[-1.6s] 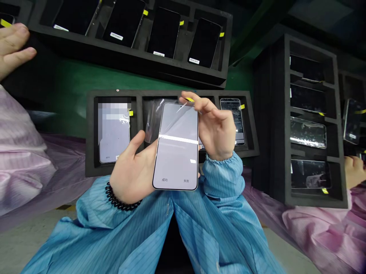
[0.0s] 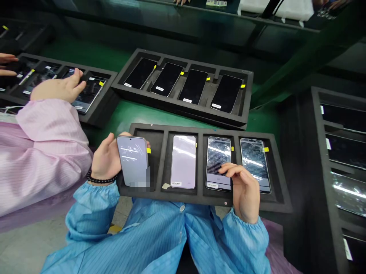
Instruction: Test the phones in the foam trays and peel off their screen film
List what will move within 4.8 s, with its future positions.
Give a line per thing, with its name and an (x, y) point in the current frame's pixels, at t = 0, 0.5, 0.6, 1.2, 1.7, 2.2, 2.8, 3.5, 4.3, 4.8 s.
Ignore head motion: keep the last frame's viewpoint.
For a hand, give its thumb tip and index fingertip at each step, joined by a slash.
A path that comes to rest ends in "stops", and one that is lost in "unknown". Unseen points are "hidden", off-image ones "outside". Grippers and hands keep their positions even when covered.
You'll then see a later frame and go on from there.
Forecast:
smartphone: (133, 161) (148, 160) (164, 181) (197, 221) (197, 230) (202, 196) (199, 194) (207, 211) (199, 202) (183, 176)
clear screen film with yellow tab: (134, 161) (149, 158) (164, 181) (194, 220) (198, 238) (211, 209) (208, 211) (210, 168) (200, 160) (192, 133)
left hand: (116, 133)/(139, 138) (124, 141)/(153, 140) (146, 153)/(174, 156) (182, 174)/(214, 200) (184, 177)/(221, 207) (187, 175)/(203, 175) (182, 170)/(198, 162) (178, 161)/(210, 174) (174, 157)/(203, 169) (157, 152)/(182, 155)
right hand: (238, 170)/(228, 179) (234, 172)/(223, 179) (230, 173)/(217, 180) (205, 250)/(210, 247) outside/(215, 265) (231, 175)/(212, 176) (228, 179)/(210, 173) (230, 161)/(212, 148) (233, 165)/(222, 169) (251, 151)/(239, 161)

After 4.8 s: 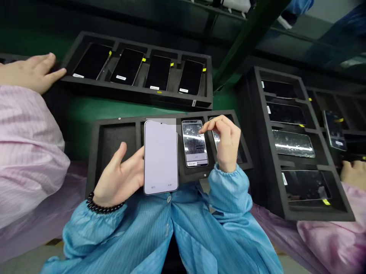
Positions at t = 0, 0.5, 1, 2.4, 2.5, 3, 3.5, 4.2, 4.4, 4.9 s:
smartphone: (161, 157) (152, 153) (154, 145) (151, 146) (150, 145) (150, 145) (152, 146) (118, 148) stops
clear screen film with yellow tab: (161, 109) (158, 102) (166, 158) (152, 146) (151, 145) (151, 143) (152, 144) (118, 148) stops
left hand: (128, 140)/(159, 140) (119, 137)/(147, 136) (121, 135)/(149, 129) (117, 136)/(146, 128) (115, 135)/(144, 127) (136, 151)/(145, 129) (142, 155)/(143, 130) (92, 151)/(93, 134) (87, 191)/(92, 165) (109, 201)/(111, 173)
right hand: (215, 119)/(208, 131) (166, 96)/(165, 97) (160, 124)/(176, 134) (156, 129)/(159, 136) (155, 128)/(158, 136) (155, 128)/(158, 136) (157, 126)/(161, 122) (174, 166)/(167, 162) (169, 175)/(163, 169) (160, 180)/(157, 167)

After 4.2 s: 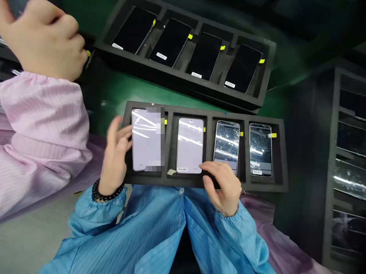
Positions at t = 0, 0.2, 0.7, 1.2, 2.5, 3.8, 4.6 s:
left hand: (126, 140)/(127, 121) (119, 181)/(125, 156) (133, 192)/(138, 164) (129, 195)/(133, 168) (131, 191)/(137, 166) (135, 163)/(146, 137) (147, 161)/(155, 137)
right hand: (206, 175)/(199, 169) (197, 183)/(190, 174) (187, 185)/(182, 169) (187, 186)/(184, 168) (186, 187)/(181, 168) (224, 169)/(207, 158) (209, 153)/(203, 143)

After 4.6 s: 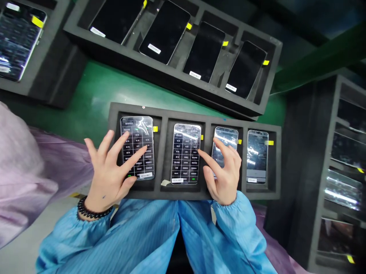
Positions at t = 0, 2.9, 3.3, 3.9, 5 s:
smartphone: (186, 154) outside hidden hidden hidden
clear screen film with yellow tab: (186, 154) outside hidden hidden hidden
black foam tray of phones: (205, 155) outside outside outside outside
black foam tray of phones: (186, 44) (186, 44) (190, 28) (192, 47) (180, 110)
smartphone: (246, 69) (246, 69) (246, 69) (254, 72) (241, 120)
clear screen film with yellow tab: (246, 69) (246, 69) (246, 69) (254, 72) (241, 120)
left hand: (137, 176)/(146, 148) outside (127, 20)/(110, 1) (185, 87)/(178, 73) (148, 130)/(149, 123)

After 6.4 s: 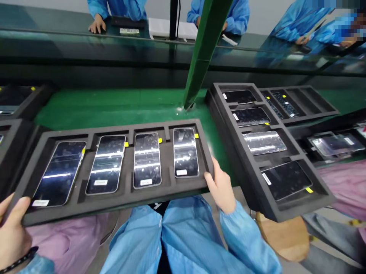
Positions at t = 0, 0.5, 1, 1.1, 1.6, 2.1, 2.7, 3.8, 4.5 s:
black foam tray of phones: (127, 165) (138, 181) (138, 177) stops
smartphone: (186, 152) (200, 185) (196, 178) stops
clear screen film with yellow tab: (186, 152) (200, 185) (196, 178) stops
right hand: (208, 172)/(206, 155) (220, 211)/(223, 181) (233, 193)/(225, 184) (231, 196)/(224, 188) (223, 195)/(211, 186) (219, 184)/(208, 174) (219, 185)/(212, 170) (218, 174)/(214, 155) (209, 172)/(205, 159)

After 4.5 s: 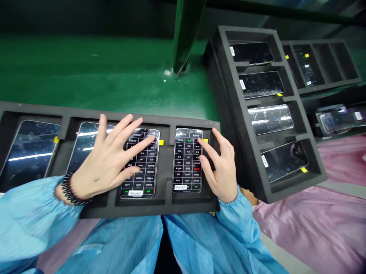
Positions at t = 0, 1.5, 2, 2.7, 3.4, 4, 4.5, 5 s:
smartphone: (188, 160) (188, 160) (188, 160) (188, 160) (188, 160) (188, 160) (195, 171) (195, 170)
clear screen film with yellow tab: (188, 160) (188, 160) (188, 160) (188, 160) (188, 160) (188, 160) (195, 171) (185, 187)
left hand: (142, 164)/(154, 137) (114, 243)/(119, 202) (115, 241)/(112, 202) (116, 241)/(122, 198) unknown
right hand: (202, 155)/(198, 140) (183, 206)/(176, 189) (184, 209)/(179, 187) (183, 207)/(175, 189) (209, 169)/(202, 159) (213, 135)/(203, 138) (216, 169)/(223, 180) (190, 237)/(207, 232)

